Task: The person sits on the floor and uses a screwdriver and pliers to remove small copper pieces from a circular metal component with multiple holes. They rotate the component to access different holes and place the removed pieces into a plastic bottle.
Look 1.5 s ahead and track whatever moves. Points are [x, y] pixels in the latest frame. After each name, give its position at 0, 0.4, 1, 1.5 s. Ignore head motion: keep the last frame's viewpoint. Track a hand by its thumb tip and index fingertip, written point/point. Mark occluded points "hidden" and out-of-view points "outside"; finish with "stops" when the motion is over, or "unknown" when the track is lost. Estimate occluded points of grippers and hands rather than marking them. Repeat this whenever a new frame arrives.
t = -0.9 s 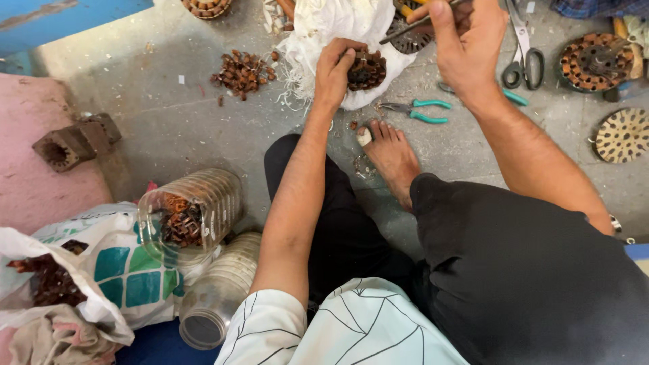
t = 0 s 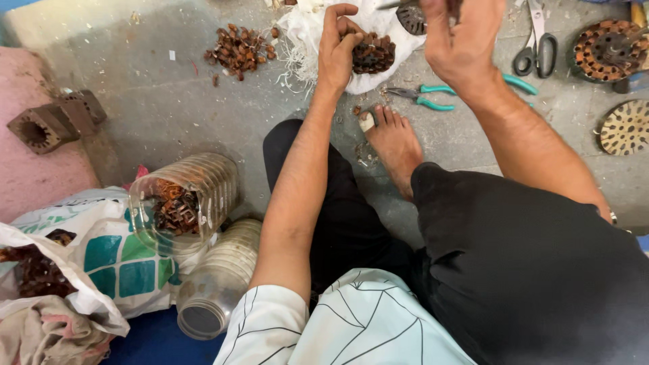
screwdriver with dark metal shaft: [398, 3] [392, 14] [396, 27] [398, 23]
right hand: outside/[428, 5] [410, 2]/[412, 10] [417, 1]/[413, 5] outside/[410, 3]

